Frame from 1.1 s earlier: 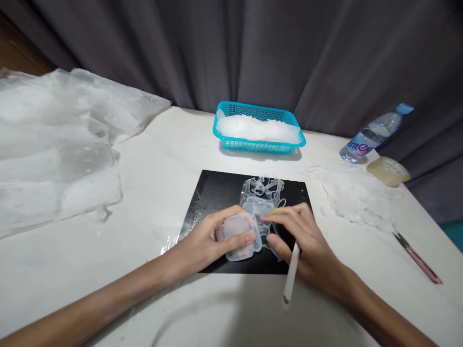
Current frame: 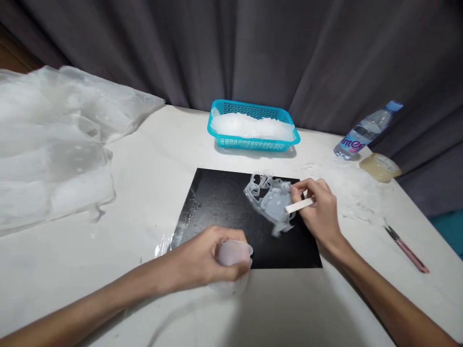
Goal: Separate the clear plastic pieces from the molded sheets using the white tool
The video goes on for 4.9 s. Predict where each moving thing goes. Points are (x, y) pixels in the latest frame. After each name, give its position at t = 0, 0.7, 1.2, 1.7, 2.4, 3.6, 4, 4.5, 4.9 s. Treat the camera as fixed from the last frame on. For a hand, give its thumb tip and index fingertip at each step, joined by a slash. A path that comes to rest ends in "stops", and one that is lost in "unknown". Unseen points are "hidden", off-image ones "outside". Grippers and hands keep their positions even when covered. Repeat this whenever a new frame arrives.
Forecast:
white flat tool: (300, 205) (278, 294) (285, 291) (287, 297) (354, 207) (369, 191) (299, 225) (290, 230) (288, 236)
small clear plastic piece: (234, 256) (244, 239) (257, 236) (256, 242) (334, 176) hidden hidden hidden hidden
six-cell molded plastic sheet: hidden hidden hidden hidden hidden hidden (48, 203) (46, 217) (49, 207)
left hand: (256, 266)/(243, 265) (254, 242)/(256, 245) (248, 236)/(248, 239) (248, 243)/(252, 245) (243, 228)/(254, 223) (84, 151)/(69, 143) (85, 173)/(78, 163) (50, 196)/(74, 190) (80, 158)/(78, 182)
right hand: (290, 197)/(288, 200) (260, 248)/(260, 237) (272, 243)/(267, 239) (275, 244)/(269, 243) (345, 181)/(348, 177) (371, 173)/(387, 157) (300, 201)/(300, 193) (289, 205)/(287, 202) (286, 208)/(283, 207)

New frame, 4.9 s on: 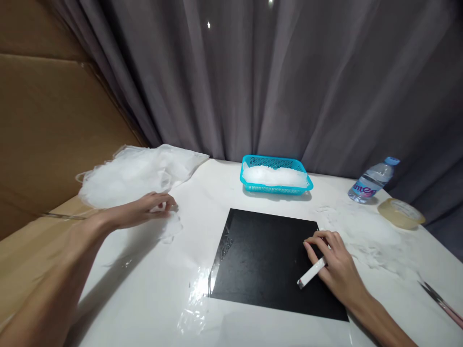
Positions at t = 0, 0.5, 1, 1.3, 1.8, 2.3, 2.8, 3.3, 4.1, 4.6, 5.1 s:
white flat tool: (313, 273) (293, 291) (291, 268) (286, 242) (281, 214) (293, 210) (297, 240) (292, 244) (292, 262) (290, 260) (299, 263)
six-cell molded plastic sheet: (158, 229) (208, 245) (238, 249) (265, 244) (288, 258) (279, 256) (275, 258) stops
left hand: (174, 199)/(167, 214) (236, 228)/(232, 230) (251, 252)/(248, 244) (267, 246)/(262, 253) (282, 248)/(287, 259) (264, 237)/(257, 223) (265, 247)/(267, 226) (265, 249)/(266, 231) (265, 250)/(265, 233) (265, 250)/(267, 229) (265, 249)/(262, 213)
right hand: (309, 245)/(306, 243) (272, 267)/(269, 251) (272, 234)/(277, 247) (280, 212)/(282, 220) (277, 217)/(286, 223) (287, 200)/(285, 202) (272, 237)/(271, 239) (271, 243)/(266, 245) (270, 247)/(264, 248) (268, 246)/(260, 237) (277, 227)/(270, 223)

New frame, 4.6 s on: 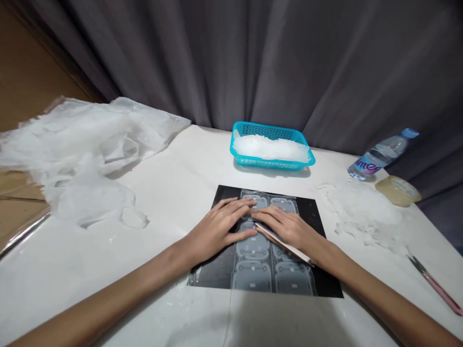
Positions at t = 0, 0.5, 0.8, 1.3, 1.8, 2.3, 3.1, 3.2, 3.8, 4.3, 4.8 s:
white flat tool: (285, 245) (295, 247) (331, 191) (306, 227) (277, 223) (279, 229) (272, 224) (271, 230) (273, 231) (274, 231) (277, 215)
small clear plastic piece: hidden (256, 207) (278, 182) (251, 203) (245, 205) (244, 204) (233, 217) (235, 216) (239, 216) (240, 218) (236, 221)
left hand: (257, 234)/(259, 210) (257, 232)/(253, 193) (256, 228)/(250, 184) (250, 204)/(246, 207) (257, 207)/(250, 202) (256, 209)/(245, 204) (246, 230)/(236, 223) (246, 229)/(238, 221) (252, 213)/(241, 218) (256, 219)/(244, 211) (252, 221)/(242, 214)
right hand: (260, 230)/(251, 220) (272, 208)/(263, 203) (294, 174)/(288, 175) (279, 196)/(265, 182) (267, 202)/(261, 196) (256, 217)/(259, 206) (272, 207)/(268, 207) (271, 209)/(267, 207) (258, 219)/(258, 215) (257, 225)/(258, 224) (272, 203)/(270, 190)

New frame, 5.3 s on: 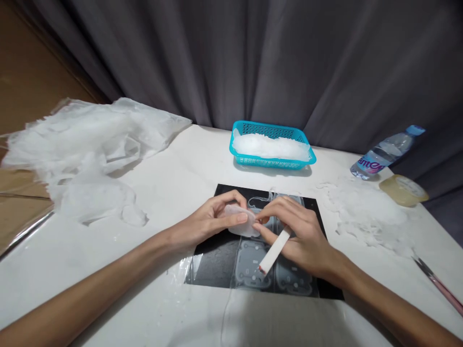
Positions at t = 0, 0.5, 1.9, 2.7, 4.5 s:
white flat tool: (274, 252) (272, 256) (287, 271) (297, 220) (282, 209)
small clear plastic piece: (242, 221) (248, 218) (247, 229) (251, 247) (236, 243)
left hand: (250, 215)/(246, 215) (251, 221)/(250, 219) (255, 231)/(257, 232) (257, 235)/(263, 235) (245, 244)/(252, 246)
right hand: (258, 225)/(258, 225) (261, 227)/(258, 225) (268, 231)/(262, 228) (281, 207)/(282, 201) unknown

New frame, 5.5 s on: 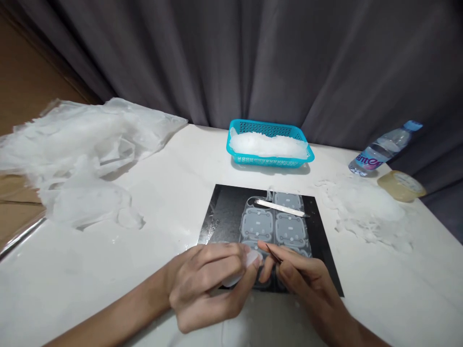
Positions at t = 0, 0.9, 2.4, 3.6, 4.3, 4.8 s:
pink-handled snips: (279, 260) (273, 261) (275, 258) (276, 260) (278, 255) (303, 229)
right hand: (278, 266)/(254, 259) (273, 265)/(251, 271) (273, 260)/(264, 289) (274, 262)/(261, 288) (277, 257)/(266, 283) (298, 227)/(289, 245)

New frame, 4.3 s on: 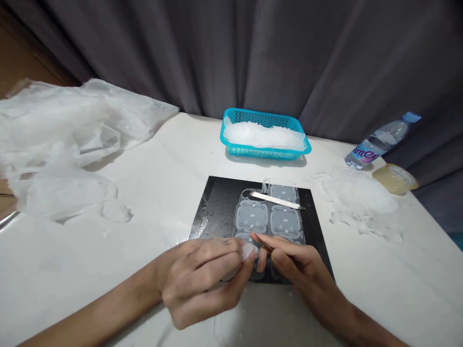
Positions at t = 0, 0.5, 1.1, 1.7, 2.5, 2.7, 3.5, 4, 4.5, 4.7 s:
white flat tool: (276, 200) (276, 200) (276, 200) (276, 200) (268, 207) (278, 198) (321, 198) (320, 210) (313, 222) (316, 223)
pink-handled snips: (271, 249) (298, 220) (321, 191) (315, 194) (318, 182) stops
small clear plastic piece: (245, 255) (236, 253) (239, 166) hidden hidden hidden hidden hidden hidden hidden
left hand: (239, 247)/(238, 273) (238, 242)/(240, 250) (244, 152)/(240, 156) (261, 170)/(261, 165) (253, 267)/(272, 236) (246, 274)/(265, 244) (275, 224)/(272, 190) (275, 225)/(276, 192) (275, 224)/(274, 195) (274, 223)/(274, 199)
right hand: (270, 250)/(258, 276) (293, 220)/(283, 238) (309, 193)/(306, 187) (301, 193)/(300, 188) (283, 215)/(272, 212) (291, 209)/(285, 213) (301, 198)/(296, 196) (287, 210)/(282, 209) (283, 217)/(282, 219) (284, 217)/(281, 218)

